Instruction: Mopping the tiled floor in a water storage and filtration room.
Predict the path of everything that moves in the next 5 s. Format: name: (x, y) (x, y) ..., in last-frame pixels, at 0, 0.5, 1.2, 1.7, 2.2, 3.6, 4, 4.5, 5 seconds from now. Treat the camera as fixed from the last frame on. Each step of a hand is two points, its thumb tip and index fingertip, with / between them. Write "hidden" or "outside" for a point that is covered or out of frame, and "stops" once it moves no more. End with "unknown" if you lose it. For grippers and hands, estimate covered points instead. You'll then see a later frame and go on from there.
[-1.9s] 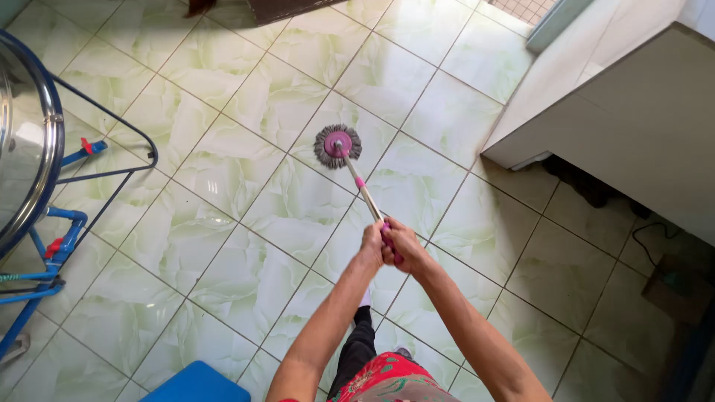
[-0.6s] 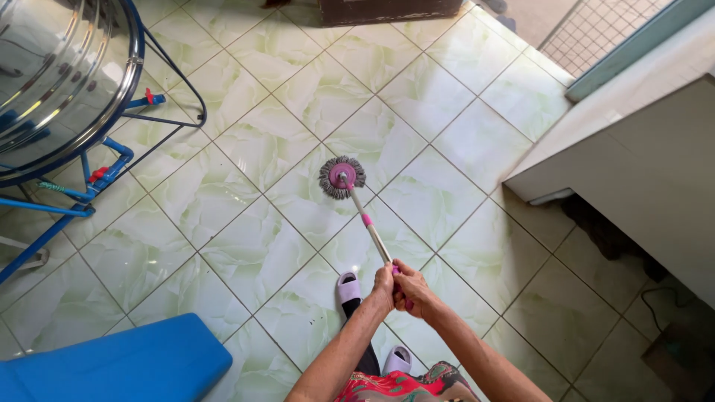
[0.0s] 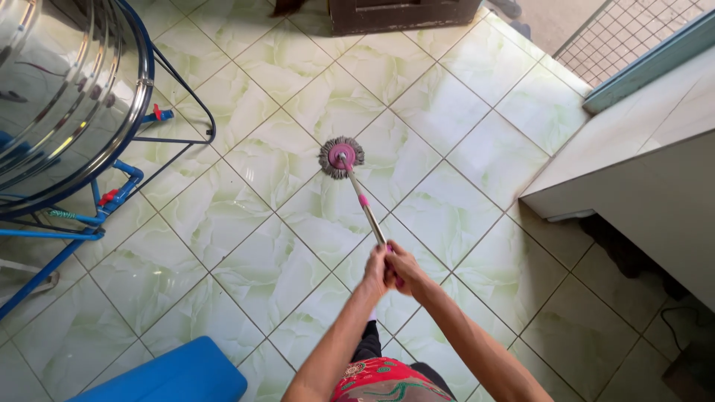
spin mop with pink round head and metal handle: (363, 201) (373, 208) (330, 116) (308, 91) (293, 71) (442, 115) (458, 137) (478, 143) (493, 196)
left hand: (382, 241)/(388, 247) (402, 253)/(416, 265) (352, 152)/(356, 153) (334, 125)/(329, 126) (323, 111)/(319, 110) (426, 162)/(431, 163) (432, 181)/(437, 178) (451, 185)/(455, 189) (458, 236)/(463, 237)
right hand: (383, 253)/(382, 240) (409, 263)/(405, 251) (359, 153)/(356, 144) (335, 120)/(333, 114) (322, 100)/(321, 99) (428, 160)/(425, 156) (434, 178)/(437, 172) (453, 184)/(453, 181) (460, 240)/(463, 237)

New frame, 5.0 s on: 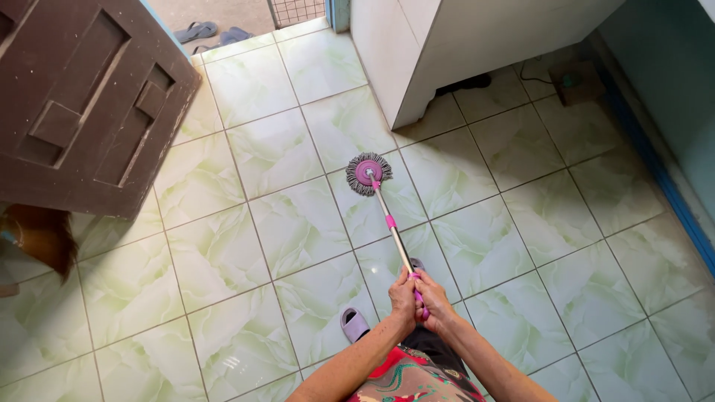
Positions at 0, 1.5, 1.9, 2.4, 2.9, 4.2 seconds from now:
spin mop with pink round head and metal handle: (390, 221) (441, 250) (483, 272) (521, 211) (543, 166) (620, 178)
left hand: (412, 278)/(412, 267) (436, 308)/(433, 295) (466, 328)/(463, 312) (507, 261)/(501, 248) (529, 212)/(528, 212) (608, 221)/(594, 213)
right hand: (417, 279)/(413, 269) (443, 312)/(437, 303) (470, 330)/(467, 322) (514, 257)/(514, 257) (568, 205)/(557, 204) (600, 218)/(593, 216)

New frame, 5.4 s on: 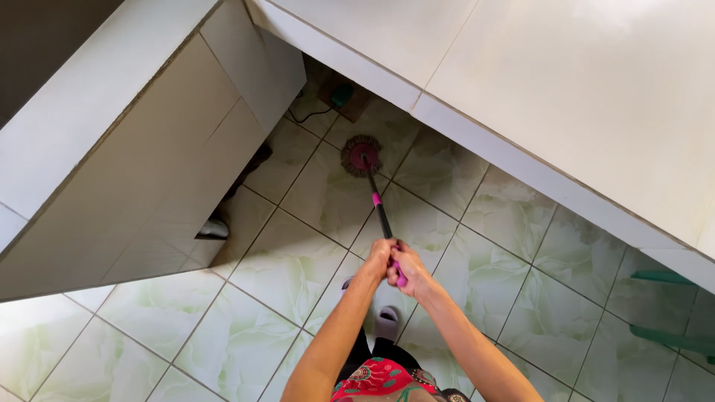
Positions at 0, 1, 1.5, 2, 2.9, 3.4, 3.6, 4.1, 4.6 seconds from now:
spin mop with pink round head and metal handle: (377, 199) (402, 261) (378, 218) (315, 135) (326, 153) (359, 233) (343, 233) (270, 198) (322, 247)
left hand: (396, 240)/(397, 247) (444, 292)/(424, 281) (420, 242)/(401, 237) (340, 159)/(335, 157) (361, 174)/(353, 173) (417, 263)/(404, 260) (395, 262)/(384, 259) (305, 208)/(299, 207) (374, 271)/(364, 266)
right hand: (392, 249)/(389, 244) (459, 309)/(450, 296) (428, 252)/(417, 247) (345, 164)/(338, 159) (363, 177)/(355, 173) (421, 263)/(409, 253) (400, 261)/(389, 253) (311, 209)/(303, 202) (376, 270)/(369, 260)

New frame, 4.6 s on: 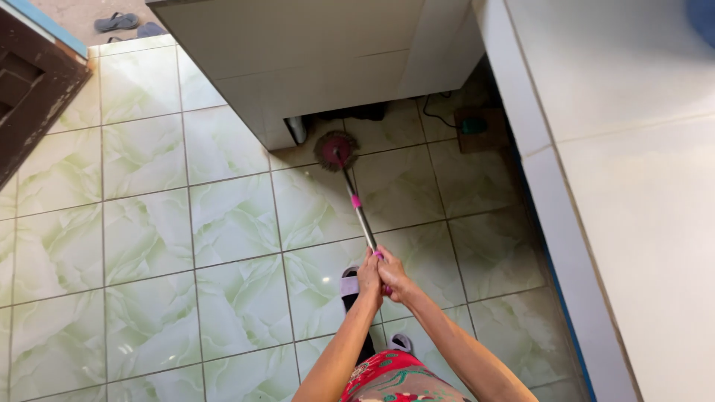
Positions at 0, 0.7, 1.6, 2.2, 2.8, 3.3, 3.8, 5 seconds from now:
spin mop with pink round head and metal handle: (356, 201) (352, 198) (341, 287) (292, 246) (267, 218) (306, 304) (296, 339) (237, 339)
left hand: (376, 254)/(372, 245) (377, 242)/(379, 240) (372, 314)/(378, 323) (323, 269)/(328, 279) (297, 249)/(302, 258) (346, 324)/(356, 334) (335, 344)/(346, 355) (295, 351)/(309, 353)
right hand: (378, 255)/(379, 245) (382, 244)/(377, 241) (380, 327)/(376, 322) (323, 282)/(320, 280) (294, 259)/(290, 247) (351, 342)/(343, 329) (342, 372)/(334, 367) (291, 375)/(287, 357)

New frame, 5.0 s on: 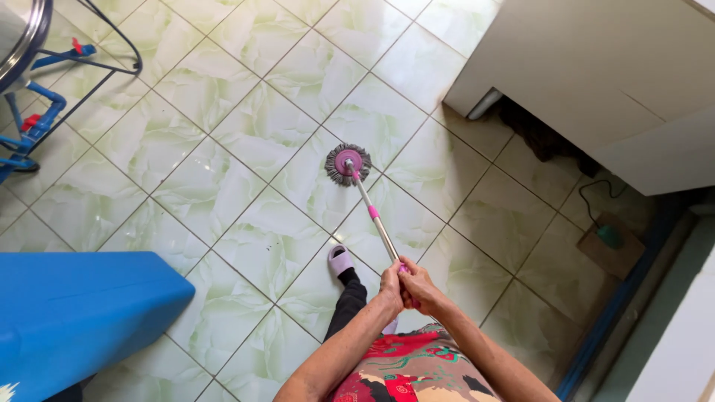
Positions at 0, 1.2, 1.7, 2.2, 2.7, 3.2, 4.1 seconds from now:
spin mop with pink round head and metal handle: (373, 212) (295, 162) (247, 128) (209, 86) (181, 37) outside (133, 3)
left hand: (395, 259)/(406, 270) (337, 192)/(346, 203) (275, 154)/(280, 160) (239, 127)/(241, 129) (204, 77)/(207, 77) (178, 41)/(179, 36) (128, 50)/(138, 47)
right hand: (399, 270)/(397, 256) (335, 200)/(331, 190) (276, 162)/(273, 157) (228, 121)/(233, 111) (192, 67)/(194, 62) (171, 30)/(172, 26) (117, 39)/(129, 38)

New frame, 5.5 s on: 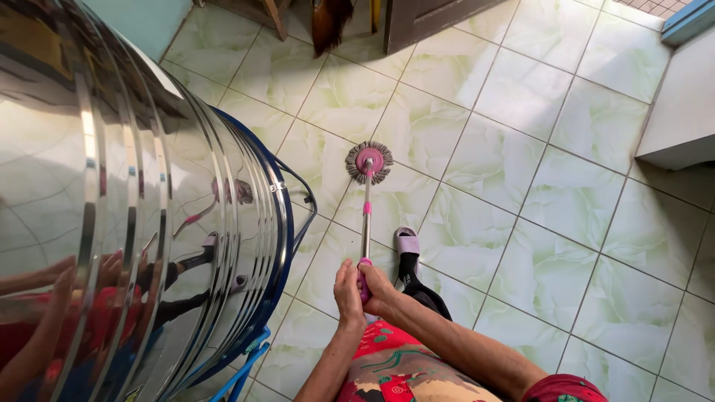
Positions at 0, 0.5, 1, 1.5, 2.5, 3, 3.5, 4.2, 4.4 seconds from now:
spin mop with pink round head and metal handle: (368, 209) (372, 176) (383, 155) (377, 211) (347, 121) (316, 79) (333, 109) (349, 116) (355, 123)
left hand: (352, 268)/(352, 260) (370, 228)/(373, 221) (392, 213)/(395, 202) (407, 252)/(414, 259) (381, 150)/(389, 146) (351, 102)/(359, 100) (379, 122)/(387, 114) (395, 124)/(402, 120) (403, 131)/(411, 127)
right hand: (359, 264)/(359, 271) (376, 227)/(372, 227) (396, 203)/(397, 196) (413, 265)/(418, 250) (386, 146)/(384, 144) (350, 94)/(350, 98) (390, 125)/(393, 122) (403, 116)/(399, 118) (409, 128)/(407, 125)

